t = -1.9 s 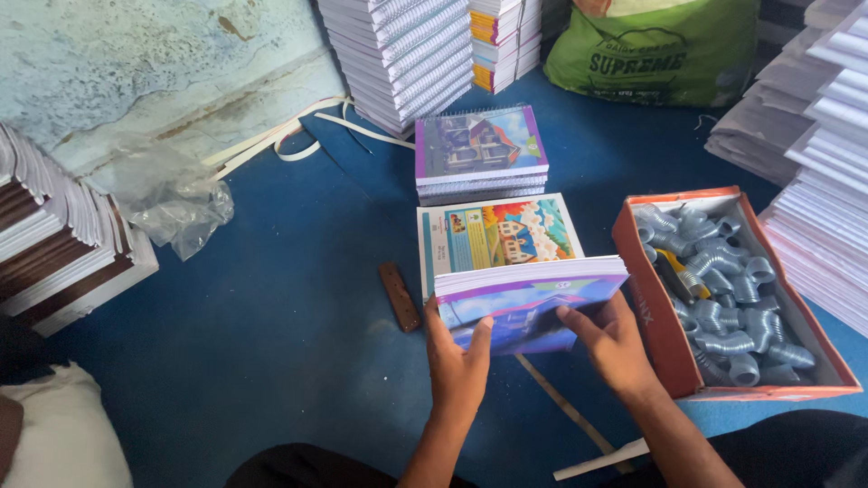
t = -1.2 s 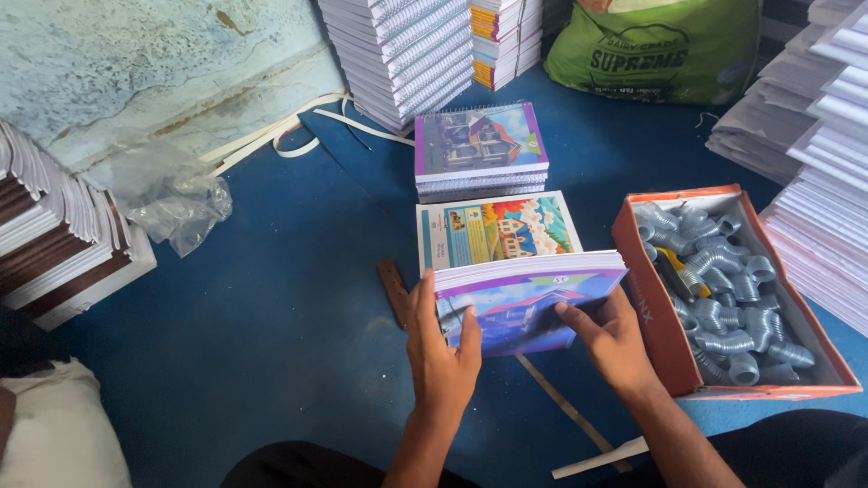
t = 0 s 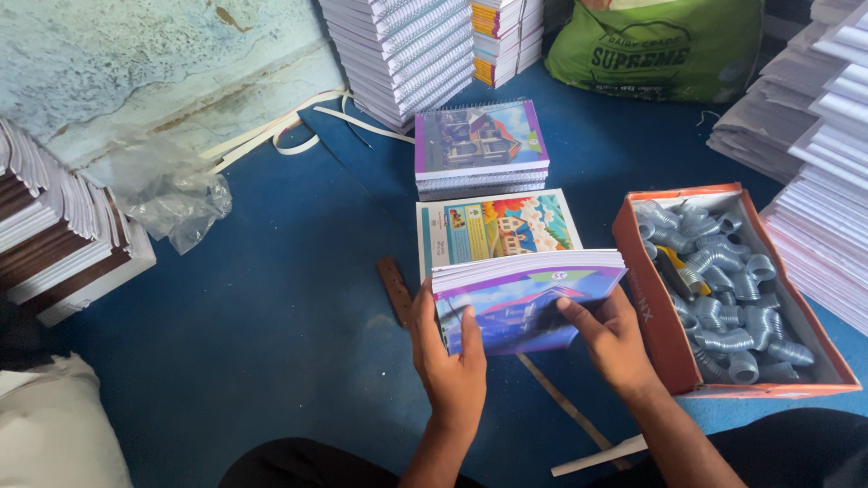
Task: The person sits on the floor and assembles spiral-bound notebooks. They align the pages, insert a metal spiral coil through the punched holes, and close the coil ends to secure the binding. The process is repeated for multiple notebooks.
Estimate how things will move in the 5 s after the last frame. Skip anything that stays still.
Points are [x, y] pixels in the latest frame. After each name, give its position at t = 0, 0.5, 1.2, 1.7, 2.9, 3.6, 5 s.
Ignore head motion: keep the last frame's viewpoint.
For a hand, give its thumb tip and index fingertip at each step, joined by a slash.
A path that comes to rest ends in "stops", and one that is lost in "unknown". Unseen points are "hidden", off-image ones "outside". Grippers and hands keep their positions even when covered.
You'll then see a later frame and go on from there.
left hand: [468, 314]/[431, 283] [454, 310]/[437, 287] [454, 311]/[441, 304] [454, 310]/[443, 305] [452, 310]/[430, 286] [448, 312]/[434, 291] [437, 291]/[420, 260]

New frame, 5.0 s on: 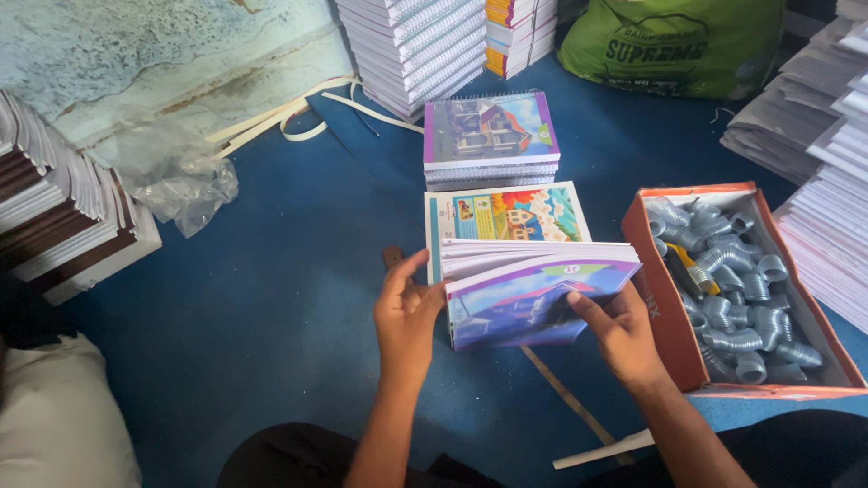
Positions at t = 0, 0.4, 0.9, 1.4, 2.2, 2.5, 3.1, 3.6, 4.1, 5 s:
left hand: [447, 283]/[431, 251] [455, 280]/[453, 261] [454, 281]/[451, 261] [479, 304]/[457, 264] [474, 299]/[451, 272] [472, 302]/[441, 272] [470, 304]/[444, 283] [470, 305]/[441, 282] [472, 312]/[452, 281] [470, 302]/[453, 273]

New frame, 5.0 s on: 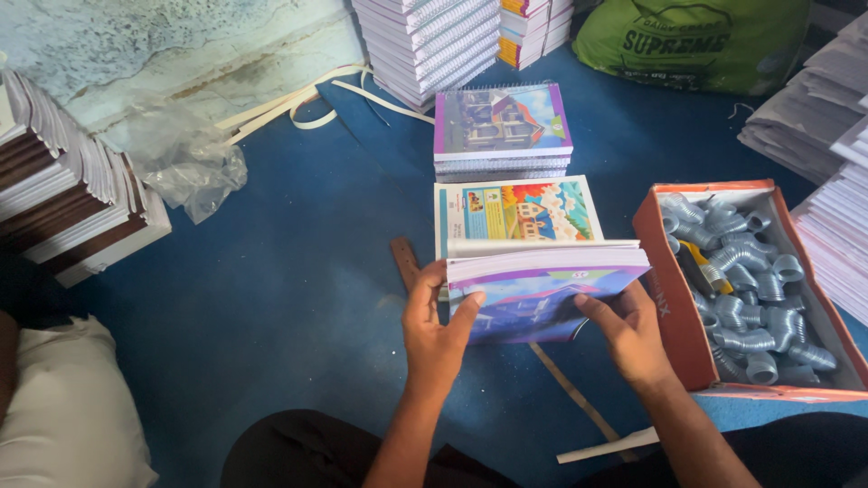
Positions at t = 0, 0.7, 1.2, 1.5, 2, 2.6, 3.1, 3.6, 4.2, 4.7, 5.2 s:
unbound punched notebook with purple cover: [542, 290] [544, 293] [541, 289] [539, 287] [539, 285] [538, 286] [540, 286] [539, 288] [536, 286] [479, 259] [493, 269]
left hand: [479, 296]/[463, 266] [481, 296]/[459, 268] [480, 293]/[452, 260] [478, 296]/[451, 265] [479, 299]/[456, 266] [478, 298]/[452, 264] [476, 297]/[455, 269] [488, 301]/[457, 267] [489, 302]/[478, 274] [439, 286]/[429, 264] [440, 288]/[434, 271]
right hand: [583, 300]/[587, 276] [575, 300]/[587, 269] [574, 296]/[583, 264] [572, 295]/[581, 268] [575, 291]/[580, 265] [572, 293]/[581, 264] [572, 293]/[583, 266] [572, 296]/[580, 267] [571, 293]/[580, 266] [582, 288]/[575, 289] [577, 293]/[577, 255]

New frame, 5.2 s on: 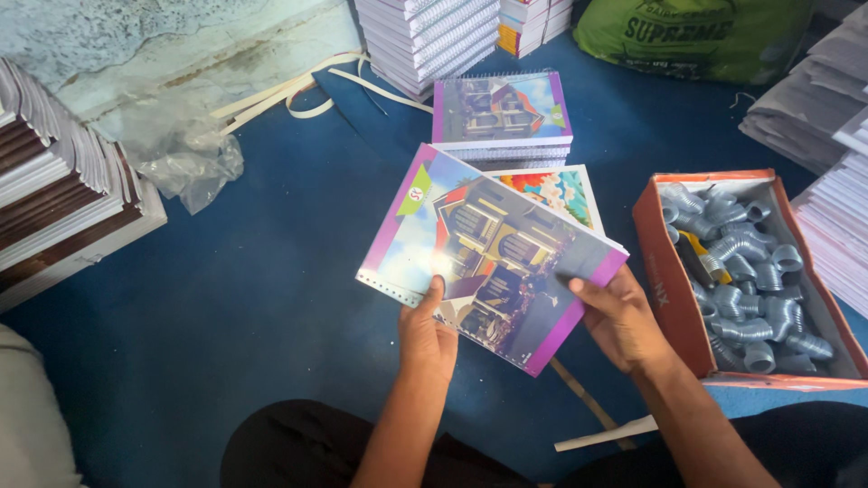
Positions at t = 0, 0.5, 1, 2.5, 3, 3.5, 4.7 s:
unbound punched notebook with purple cover: [491, 259] [499, 272] [528, 296] [537, 286] stops
left hand: [438, 279]/[431, 262] [441, 284]/[428, 265] [422, 288]/[423, 274] [455, 298]/[440, 270] [464, 298]/[442, 270] stops
right hand: [575, 282]/[575, 245] [578, 277]/[577, 250] [612, 275]/[604, 249] [627, 288]/[612, 273] [613, 289]/[605, 275] [612, 293]/[606, 278] [603, 297]/[600, 277]

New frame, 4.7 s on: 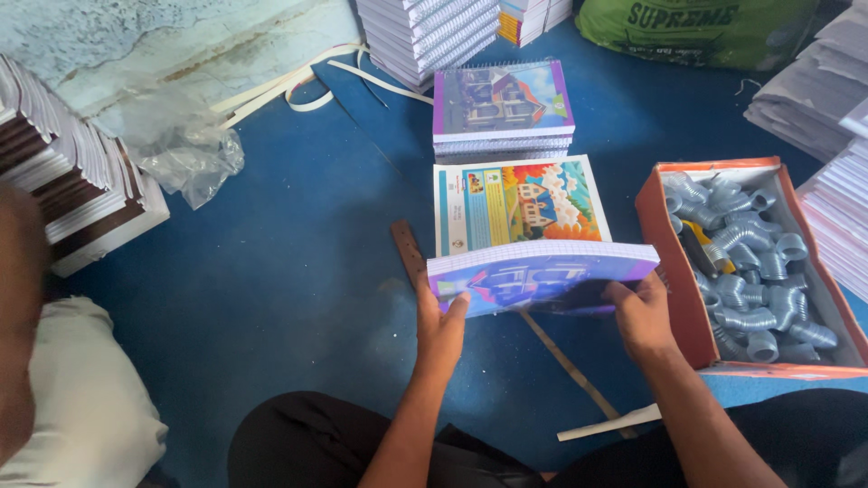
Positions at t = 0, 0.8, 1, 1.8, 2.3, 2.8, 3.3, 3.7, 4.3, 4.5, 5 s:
unbound punched notebook with purple cover: [541, 278] [531, 286] [532, 286] [544, 204] [543, 203] [540, 211] stops
left hand: [465, 296]/[443, 262] [462, 276]/[446, 252] [462, 275]/[446, 251] [470, 197]/[452, 192] [471, 196]/[460, 191] [475, 200]/[460, 197] [465, 200]/[440, 189] [513, 210]/[513, 196] [525, 230]/[524, 216] [513, 232]/[519, 215] [428, 253]/[404, 242]
right hand: [607, 288]/[605, 268] [601, 283]/[610, 242] [604, 279]/[618, 237] [607, 182]/[603, 160] [603, 185]/[605, 165] [592, 197]/[610, 177] [564, 212]/[585, 191] [562, 219]/[585, 191] [556, 214]/[572, 183] [538, 226]/[551, 196] [537, 228]/[548, 200]

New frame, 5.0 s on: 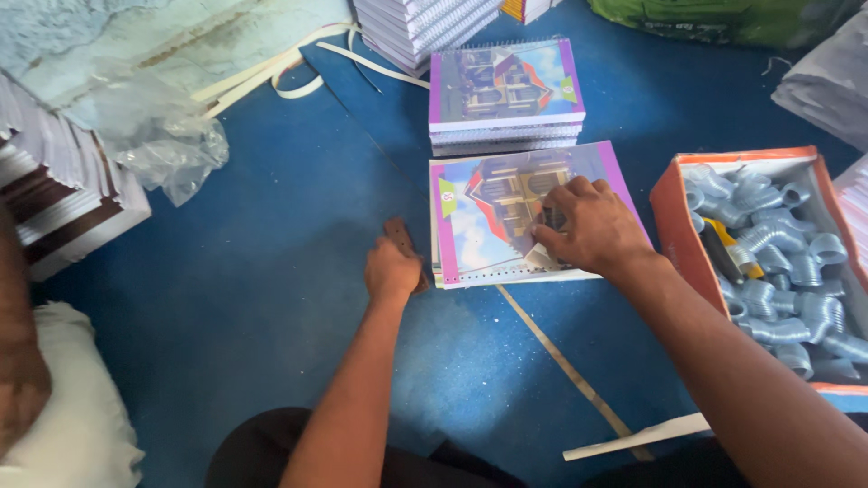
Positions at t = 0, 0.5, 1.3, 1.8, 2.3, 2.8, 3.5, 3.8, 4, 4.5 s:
flat brown wooden block: [404, 247] [384, 220] [516, 199] stops
clear spiral binding coil: hidden hidden hidden hidden hidden hidden [686, 264] [553, 326] [523, 335] [509, 340]
left hand: [422, 256]/[397, 245] [406, 239]/[366, 228] [490, 228]/[493, 204] [502, 235]/[502, 227] [515, 319]/[516, 312] [505, 326]/[505, 318] [527, 329]/[528, 320] [539, 326]/[550, 312] [537, 338]/[541, 326] [530, 352]/[523, 332]
right hand: [538, 234]/[551, 202] [538, 234]/[550, 201] [537, 235]/[553, 210] [652, 204]/[660, 202] [722, 274]/[719, 270] [712, 290]/[719, 264] [728, 269]/[710, 253] [574, 341]/[558, 310] [559, 353]/[545, 312] [547, 354]/[534, 346]

